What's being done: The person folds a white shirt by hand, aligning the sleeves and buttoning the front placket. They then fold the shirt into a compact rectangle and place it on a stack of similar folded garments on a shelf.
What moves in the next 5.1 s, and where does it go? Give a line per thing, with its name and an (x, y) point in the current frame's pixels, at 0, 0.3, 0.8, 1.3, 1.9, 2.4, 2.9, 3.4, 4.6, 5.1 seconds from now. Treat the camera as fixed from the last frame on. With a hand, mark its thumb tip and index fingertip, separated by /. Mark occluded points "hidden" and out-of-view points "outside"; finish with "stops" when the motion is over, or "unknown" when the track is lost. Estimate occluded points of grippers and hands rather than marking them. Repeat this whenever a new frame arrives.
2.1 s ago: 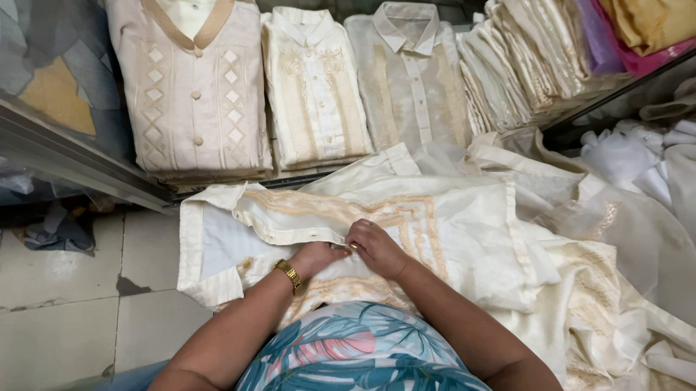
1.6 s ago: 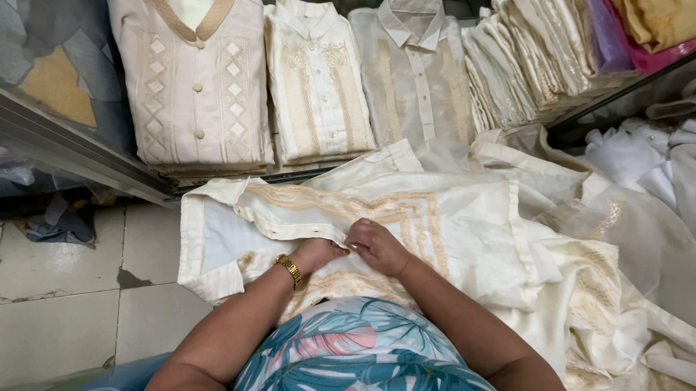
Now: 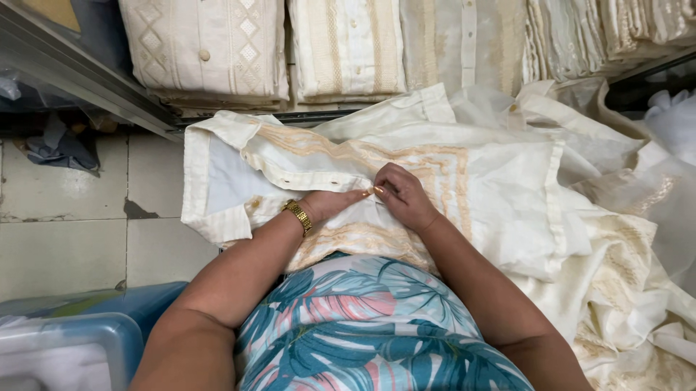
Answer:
cream shirt with peach embroidery: (419, 190) (409, 197) (405, 195) (415, 198) (425, 197) stops
left hand: (345, 186)/(363, 185) (363, 209)/(351, 204) (337, 218)/(340, 204) (352, 215)/(358, 205) (355, 214)/(350, 208) (365, 202)/(358, 199) (364, 203)/(356, 196) (362, 202)/(352, 195) (360, 210)/(359, 183) (354, 209)/(356, 178)
right hand: (376, 192)/(379, 193) (431, 189)/(442, 172) (503, 191)/(508, 173) (482, 182)/(487, 161) (367, 193)/(360, 186) (373, 192)/(366, 191) (368, 191)/(364, 193) (367, 194)/(359, 193) (357, 210)/(361, 201) (356, 209)/(363, 201)

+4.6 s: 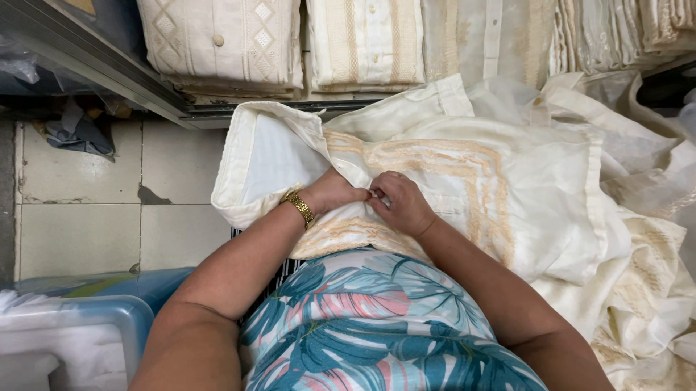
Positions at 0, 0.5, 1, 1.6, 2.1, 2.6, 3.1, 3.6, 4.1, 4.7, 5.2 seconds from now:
cream shirt with peach embroidery: (440, 195) (441, 195) (441, 196) (440, 195) (443, 195) (443, 196) (441, 196) (440, 195) (439, 194) (437, 195) (424, 195)
left hand: (372, 204)/(372, 176) (365, 203)/(368, 171) (377, 211)/(375, 177) (360, 205)/(364, 184) (378, 208)/(380, 189) (376, 208)/(369, 204) (371, 203)/(368, 189) (372, 208)/(375, 182) (371, 205)/(376, 179) (337, 212)/(334, 194) (316, 206)/(308, 199)
right hand: (369, 203)/(373, 195) (368, 203)/(375, 195) (367, 205)/(372, 197) (368, 205)/(371, 200) (377, 196)/(380, 197) (377, 192)/(381, 195) (376, 195)/(376, 199) (371, 203)/(376, 200) (373, 203)/(375, 199) (375, 195)/(376, 199) (331, 202)/(332, 177)

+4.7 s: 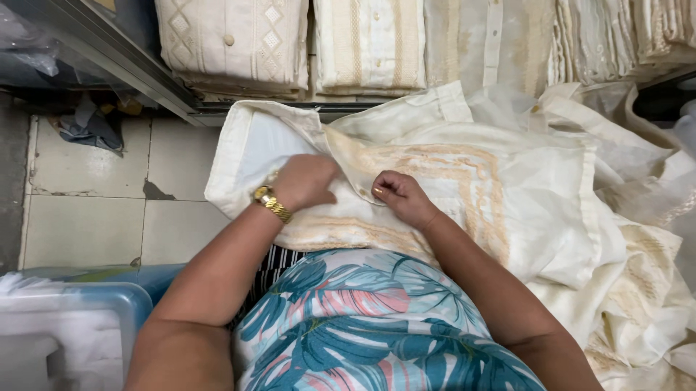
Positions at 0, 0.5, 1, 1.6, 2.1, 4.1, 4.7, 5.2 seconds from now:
cream shirt with peach embroidery: (435, 195) (422, 195) (419, 191) (426, 195) (426, 197) (421, 199) stops
left hand: (337, 209)/(335, 191) (316, 202)/(309, 195) (328, 185)/(320, 187) (337, 183)/(331, 177) (337, 191)/(331, 184) (292, 184)/(283, 179) (296, 182)/(285, 174) (294, 175)/(283, 166)
right hand: (375, 194)/(376, 199) (332, 199)/(334, 175) (346, 169)/(343, 166) (344, 180)/(340, 175) (339, 185)/(338, 184) unknown

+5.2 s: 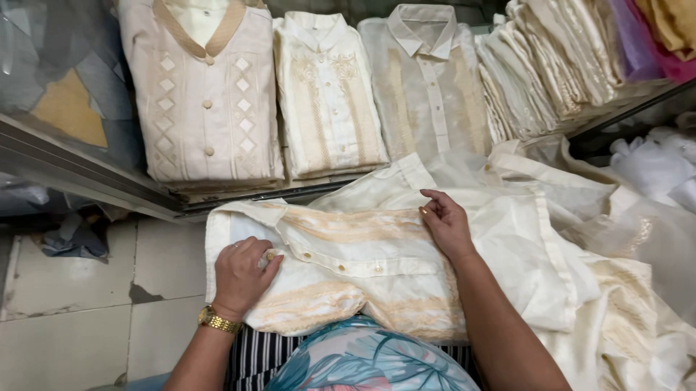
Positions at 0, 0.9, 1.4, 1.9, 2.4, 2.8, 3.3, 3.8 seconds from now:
cream shirt with peach embroidery: (405, 263) (406, 262) (408, 263) (398, 255) (393, 255) (403, 253) (401, 261) (389, 261)
right hand: (423, 214)/(424, 195) (429, 233)/(426, 219) (408, 239)/(403, 221) (307, 247)/(305, 244) (281, 235)/(283, 231) (290, 255)/(293, 251) (289, 257)/(286, 256) (284, 264)/(284, 258)

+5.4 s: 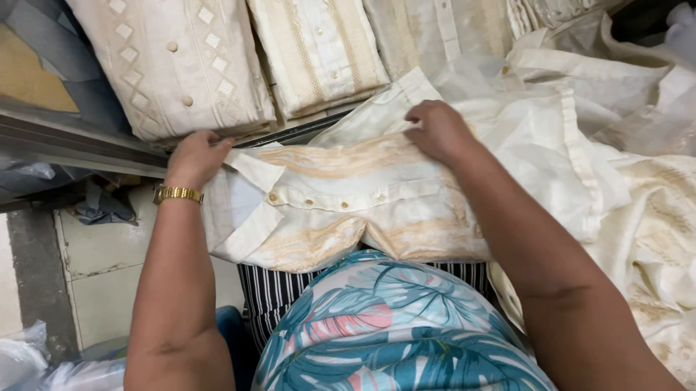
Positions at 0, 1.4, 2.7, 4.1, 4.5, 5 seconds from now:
cream shirt with peach embroidery: (397, 190) outside (373, 183) (333, 180) (354, 178) (363, 185)
left hand: (237, 146)/(220, 146) outside (289, 256)/(285, 224) (306, 249)/(310, 234) (307, 258)/(304, 227) (293, 252)/(299, 227)
right hand: (410, 138)/(408, 125) outside (423, 226)/(421, 193) (409, 102)/(382, 71) (515, 138)/(511, 108) (391, 253)/(364, 221)

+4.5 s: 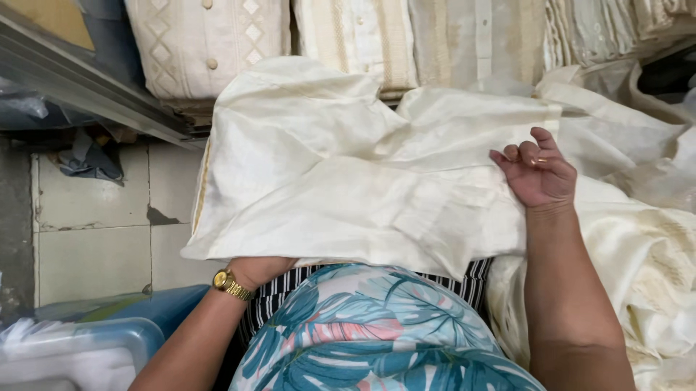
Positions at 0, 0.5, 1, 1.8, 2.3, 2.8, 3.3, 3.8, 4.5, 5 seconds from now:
cream shirt with peach embroidery: (370, 179) (378, 187) (379, 181) (378, 184) (378, 191) (378, 190) (385, 191) (380, 202) (389, 203) (387, 210)
left hand: (306, 251)/(309, 220) (297, 243)/(308, 219) (303, 249)/(308, 220) (283, 267)/(307, 244) (299, 278)/(318, 244) (326, 242)/(331, 214) (382, 149)/(389, 142) (365, 146)/(354, 150) (254, 146)/(236, 156) (287, 255)/(282, 262)
right hand: (536, 169)/(538, 139) (392, 260)/(371, 224) (531, 222)/(591, 187) (500, 239)/(474, 218) (503, 280)/(496, 228) (432, 241)/(435, 206) (442, 207)/(441, 181) (445, 150)/(449, 149) (579, 198)/(584, 207) (528, 258)/(533, 239)

